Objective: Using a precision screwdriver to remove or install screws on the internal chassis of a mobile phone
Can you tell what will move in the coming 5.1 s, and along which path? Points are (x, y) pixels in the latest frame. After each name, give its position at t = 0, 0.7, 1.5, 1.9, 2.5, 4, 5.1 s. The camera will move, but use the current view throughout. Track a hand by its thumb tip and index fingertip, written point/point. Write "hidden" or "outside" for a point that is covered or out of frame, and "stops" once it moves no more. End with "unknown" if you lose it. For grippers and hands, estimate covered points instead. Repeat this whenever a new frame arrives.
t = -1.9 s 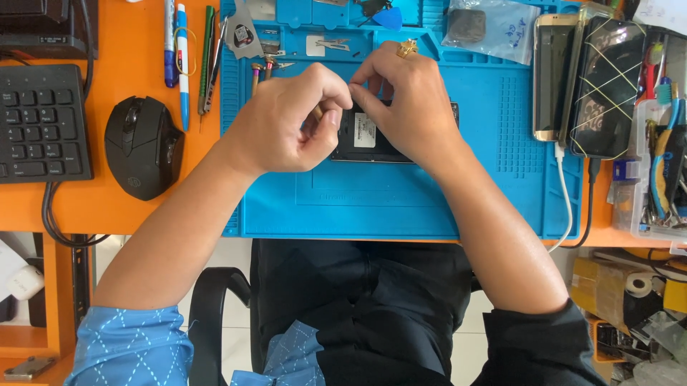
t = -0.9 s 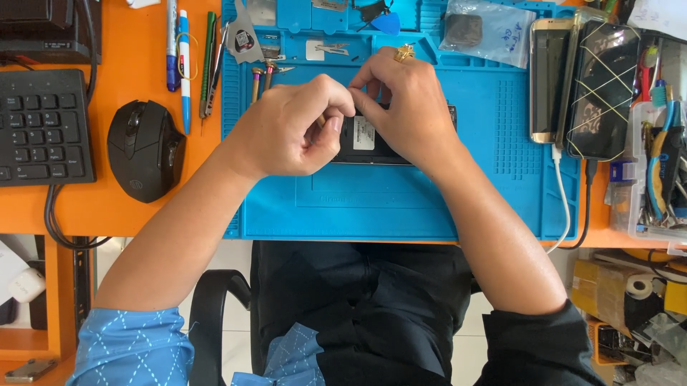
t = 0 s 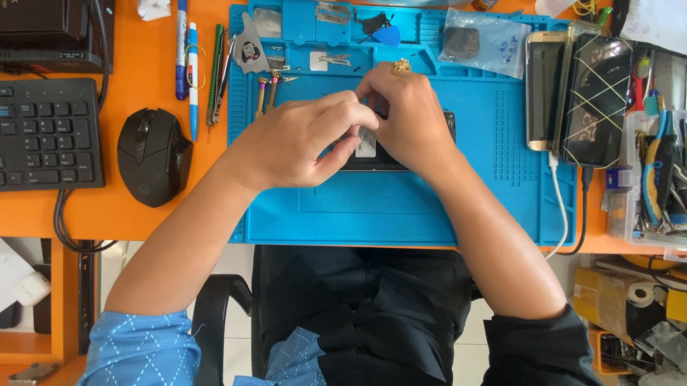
gold precision screwdriver: hidden (338, 141) (341, 141) (339, 142) hidden (300, 81) (340, 97)
left hand: (356, 137)/(372, 128) (331, 146)/(373, 132) (337, 147)/(372, 133) (339, 148)/(370, 131) (340, 142)/(370, 137) (311, 64)/(295, 51) (353, 110)/(355, 78)
right hand: (356, 109)/(358, 106) (370, 114)/(361, 110) (363, 113)/(359, 110) (338, 109)/(358, 108) (361, 111)/(358, 109) (339, 106)/(359, 105) (356, 119)/(363, 115)

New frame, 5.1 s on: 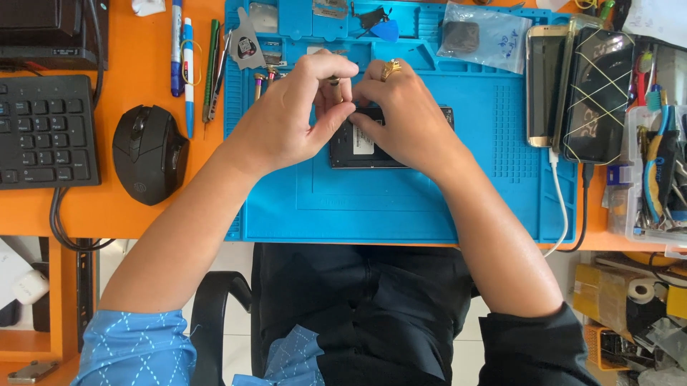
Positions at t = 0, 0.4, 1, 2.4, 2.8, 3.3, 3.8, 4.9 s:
gold precision screwdriver: (337, 93) (345, 93) (344, 97) (348, 96) (303, 52) (304, 49) (309, 56) (327, 99)
left hand: (350, 106)/(352, 74) (353, 101)/(368, 81) (343, 95)/(374, 71) (357, 111)/(377, 67) (319, 45)/(307, 0) (315, 42)/outside (320, 53)/(303, 8) (343, 102)/(352, 64)
right hand: (354, 116)/(361, 111) (356, 115)/(364, 110) (357, 116)/(362, 109) (354, 111)/(362, 111) (353, 113)/(348, 104) (351, 111)/(347, 100) (344, 108)/(344, 96) (350, 105)/(357, 101)

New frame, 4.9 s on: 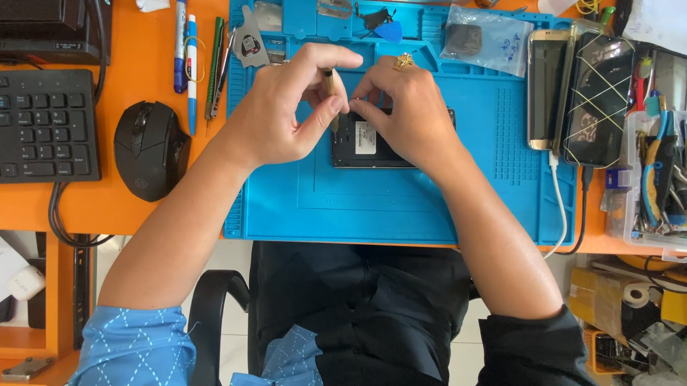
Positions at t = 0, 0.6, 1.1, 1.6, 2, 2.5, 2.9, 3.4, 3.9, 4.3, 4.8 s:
gold precision screwdriver: (332, 96) (333, 96) (336, 102) (338, 110) (336, 106) (339, 114) (340, 109) (341, 116) (341, 124) (340, 113) (343, 121)
left hand: (347, 100)/(358, 63) (345, 103)/(358, 66) (351, 118)/(361, 83) (355, 128)/(366, 97) (353, 120)/(360, 88) (360, 127)/(372, 110) (359, 122)/(371, 104) (357, 121)/(357, 116) (350, 112)/(365, 129) (354, 121)/(367, 123) (356, 125)/(357, 125)
right hand: (352, 104)/(360, 100) (352, 105)/(361, 101) (354, 104)/(361, 99) (354, 100)/(361, 101) (357, 104)/(362, 98) (362, 104)/(363, 108) (356, 102)/(364, 104) (355, 106)/(358, 103) (359, 104)/(357, 107) (370, 103)/(356, 108) (351, 107)/(359, 108)

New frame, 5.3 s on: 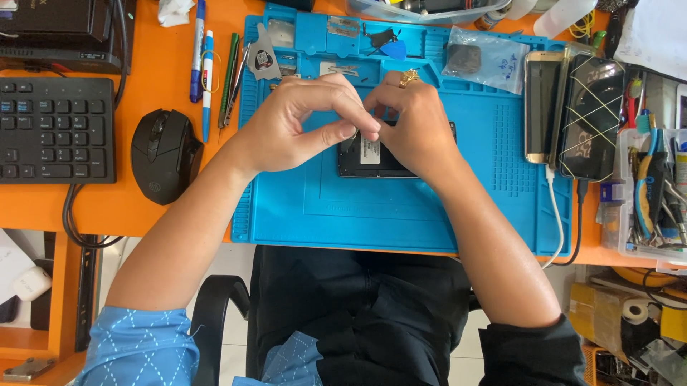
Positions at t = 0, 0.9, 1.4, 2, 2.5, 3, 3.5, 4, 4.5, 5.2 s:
gold precision screwdriver: (353, 139) (337, 93) (325, 70) (336, 84) (330, 78) (333, 85) (345, 97) (347, 101) (357, 100) (355, 104)
left hand: (363, 128)/(374, 132) (335, 78)/(334, 48) (314, 57)/(309, 31) (332, 72)/(330, 53) (326, 62)/(319, 41) (332, 70)/(315, 51) (348, 86)/(336, 68) (353, 91)/(342, 71) (356, 88)/(364, 81) (366, 97)/(360, 88)
right hand: (371, 121)/(363, 119) (356, 113)/(358, 109) (355, 111)/(361, 110) (350, 123)/(355, 100) (378, 122)/(371, 111) (375, 125)/(370, 119) (372, 127)/(366, 121) (370, 127)/(365, 122) (359, 130)/(364, 124) (358, 127)/(369, 122)

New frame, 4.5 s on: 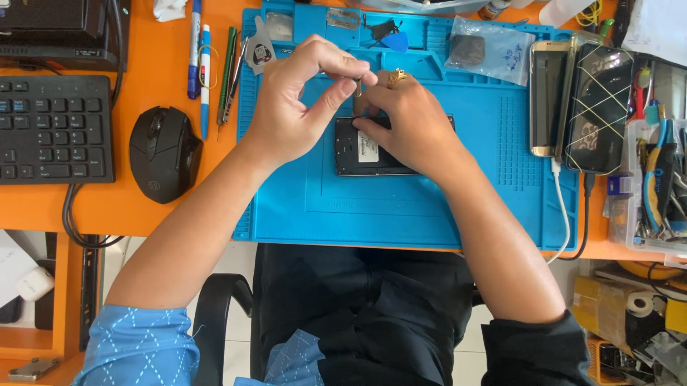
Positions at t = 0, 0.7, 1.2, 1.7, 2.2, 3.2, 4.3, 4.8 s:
black opened smartphone: (394, 146) (394, 146) (394, 146) (395, 146) (394, 147) (395, 75) (385, 149) (384, 152)
gold precision screwdriver: (357, 94) (355, 98) (356, 100) (354, 100) (322, 81) (316, 84) (279, 55) (280, 74)
left hand: (356, 81)/(365, 75) (367, 91)/(360, 82) (360, 89)/(364, 78) (362, 85)/(356, 78) (330, 53)/(329, 46) (355, 97)/(347, 88) (306, 38)/(316, 63) (271, 32)/(301, 70)
right hand: (360, 125)/(365, 119) (359, 122)/(370, 117) (360, 123)/(366, 110) (359, 126)/(363, 118) (350, 178)/(352, 109) (452, 44)/(463, 16) (377, 125)/(366, 114) (379, 132)/(366, 117)

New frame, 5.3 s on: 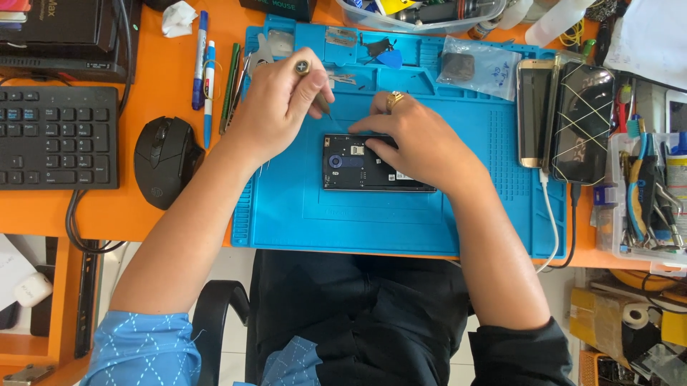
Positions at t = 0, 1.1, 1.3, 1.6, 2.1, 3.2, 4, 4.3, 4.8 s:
gold precision screwdriver: (317, 93) (316, 83) (328, 95) (345, 109) (355, 118) (369, 122) (372, 119) (372, 120) (374, 124)
left hand: (324, 75)/(325, 91) (341, 92)/(328, 63) (351, 106)/(340, 52) (361, 122)/(360, 77) (371, 131)/(372, 93) (375, 132)/(389, 103) (372, 125)/(394, 95) (372, 135)/(389, 96) (373, 131)/(392, 105)
right hand: (370, 143)/(354, 131) (371, 144)/(353, 133) (372, 145)/(357, 135) (374, 146)/(367, 137) (374, 144)/(373, 140) (376, 146)/(368, 137) (377, 146)/(369, 134) (372, 144)/(373, 142) (373, 143)/(374, 145)

